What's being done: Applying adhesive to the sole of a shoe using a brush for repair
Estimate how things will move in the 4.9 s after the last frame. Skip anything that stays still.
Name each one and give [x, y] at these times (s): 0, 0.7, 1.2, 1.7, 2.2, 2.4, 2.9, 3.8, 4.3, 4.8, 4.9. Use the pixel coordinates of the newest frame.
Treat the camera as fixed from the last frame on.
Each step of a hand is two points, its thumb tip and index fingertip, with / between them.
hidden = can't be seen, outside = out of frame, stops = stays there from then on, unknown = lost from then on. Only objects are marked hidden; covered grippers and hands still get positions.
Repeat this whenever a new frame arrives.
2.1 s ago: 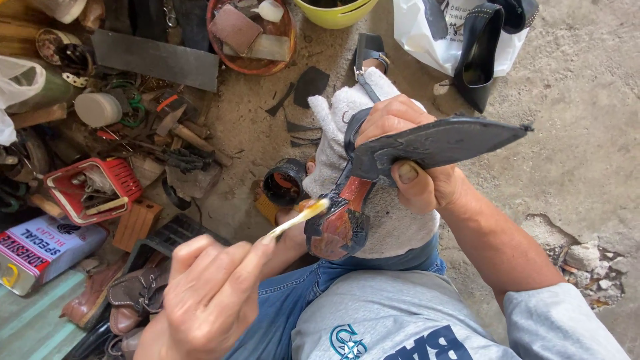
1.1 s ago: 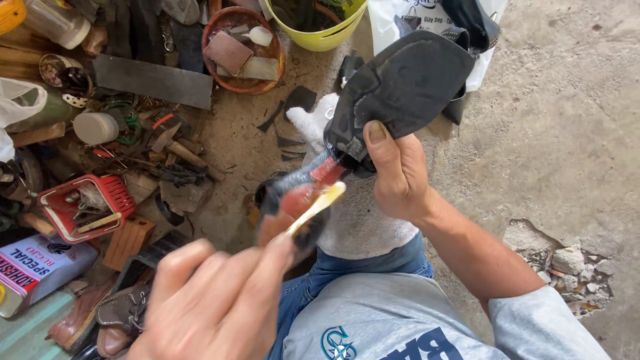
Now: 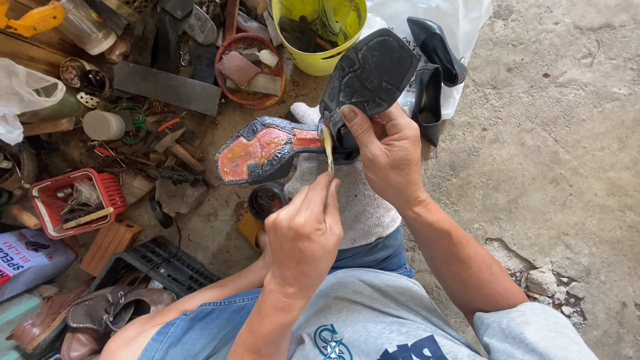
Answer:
black sandal with peeled sole: [330, 130] [347, 124] [351, 120] [359, 120] [369, 119] [366, 118] [360, 122] [354, 123] [353, 120] [369, 130] [371, 134]
glue-covered toothbrush: [329, 155] [331, 152] [336, 134] [351, 150] [358, 175] [343, 141] [345, 152] [355, 138] [325, 136] [346, 146] [351, 144]
left hand: [333, 179]/[333, 177] [338, 177]/[336, 167] [342, 172]/[339, 154] [352, 187]/[350, 171] [362, 213]/[355, 193] [353, 180]/[349, 168] [351, 192]/[351, 176] [359, 182]/[361, 162] [337, 185]/[322, 166] [353, 186]/[344, 170] [353, 181]/[347, 167]
right hand: [349, 108]/[348, 102] [377, 112]/[377, 107] [389, 116]/[388, 109] [405, 117]/[397, 108] [414, 115]/[416, 99] [406, 118]/[415, 99] [403, 114]/[398, 108] [398, 117]/[394, 106] [386, 120]/[381, 114] [409, 138]/[392, 140] [410, 144]/[398, 139]

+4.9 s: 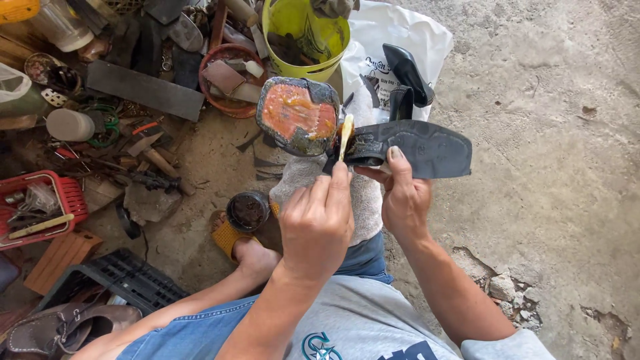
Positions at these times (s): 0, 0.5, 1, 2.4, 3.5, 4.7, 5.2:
black sandal with peeled sole: [358, 138] [351, 145] [343, 161] [345, 145] [346, 146] [325, 146] [329, 143]
glue-covered toothbrush: [344, 142] [348, 176] [358, 173] [236, 224] [236, 210] [348, 162] [358, 169]
left hand: [346, 176]/[341, 163] [347, 214]/[348, 197] [344, 230]/[340, 207] [234, 232]/[233, 236] [235, 217]/[236, 224] [321, 191]/[321, 179] [340, 203]/[336, 184]
right hand: [393, 148]/[382, 144] [389, 155]/[380, 154] [405, 157]/[385, 152] [417, 146]/[395, 131] [413, 150]/[396, 136] [401, 158]/[376, 151] [404, 162]/[386, 171]

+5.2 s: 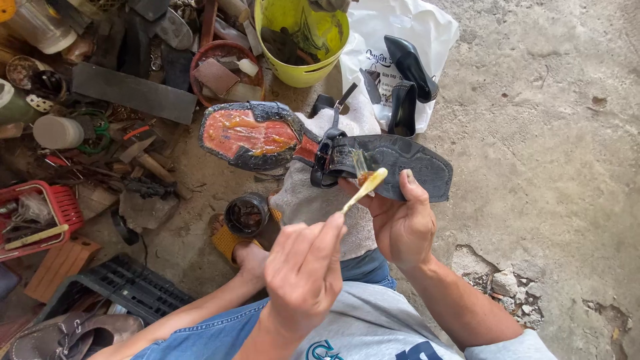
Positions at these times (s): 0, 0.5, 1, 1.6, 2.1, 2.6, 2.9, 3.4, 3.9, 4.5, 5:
black sandal with peeled sole: [328, 155] [323, 157] [329, 155] [329, 152] [326, 154] [323, 157] [321, 156] [323, 154] [314, 154] stops
glue-covered toothbrush: [360, 193] [320, 169] [336, 173] [318, 178] [328, 175] [351, 188] [356, 168] [318, 135] [327, 161] [344, 157] [313, 137]
left hand: [340, 229]/[336, 210] [313, 212]/[301, 197] [331, 214]/[326, 196] [315, 226]/[312, 208] [317, 215]/[320, 201] [329, 227]/[335, 212] [339, 206]/[336, 184] [315, 180]/[308, 161] [316, 202]/[314, 186] [333, 195]/[340, 174] [305, 178]/[303, 159]
right hand: [408, 175]/[390, 185] [405, 176]/[376, 158] [409, 177]/[384, 161] [413, 177]/[387, 162] [415, 177]/[378, 156] [422, 180]/[381, 150] [415, 182]/[373, 151] [414, 175]/[371, 144] [395, 167]/[377, 158] [407, 156]/[381, 158] [405, 163]/[376, 151]

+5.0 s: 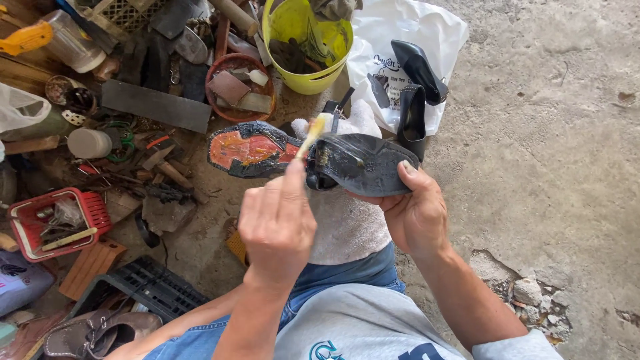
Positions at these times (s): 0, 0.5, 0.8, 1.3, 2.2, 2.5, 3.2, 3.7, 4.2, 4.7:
glue-covered toothbrush: [308, 142] [364, 170] [338, 145] [356, 197] [356, 216] [312, 167] [344, 198] [373, 229] [342, 219] [337, 216]
left hand: [302, 181]/[298, 163] [351, 214]/[352, 192] [323, 178]/[325, 162] [329, 230]/[337, 214] [327, 251]/[333, 230] [300, 206]/[305, 192] [330, 240]/[329, 220] [341, 264]/[348, 238] [329, 246]/[319, 229] [323, 244]/[315, 228]
right hand: [404, 166]/[376, 154] [391, 186]/[375, 165] [388, 185]/[371, 167] [406, 174]/[383, 170] [411, 168]/[380, 153] [412, 169]/[386, 155] [409, 168]/[371, 153] [409, 167]/[379, 156] [407, 166]/[372, 159] [399, 175]/[371, 165]

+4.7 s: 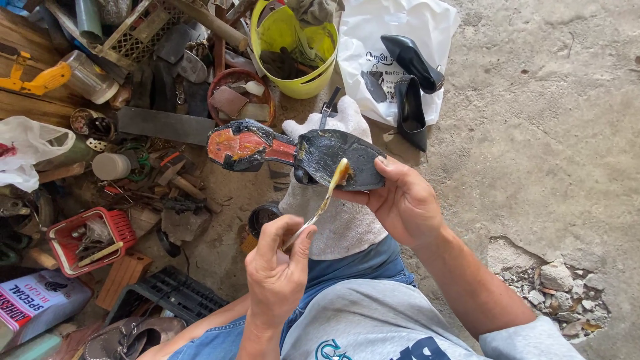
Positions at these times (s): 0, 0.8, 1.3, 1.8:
glue-covered toothbrush: [323, 207] [308, 187] [350, 223] [333, 210]
left hand: [312, 234]/[302, 220] [300, 227]/[294, 208] [331, 263]/[332, 239] [308, 239]/[319, 224]
right hand: [379, 162]/[352, 155] [378, 180]/[356, 168] [380, 178]/[357, 167] [369, 178]/[351, 166]

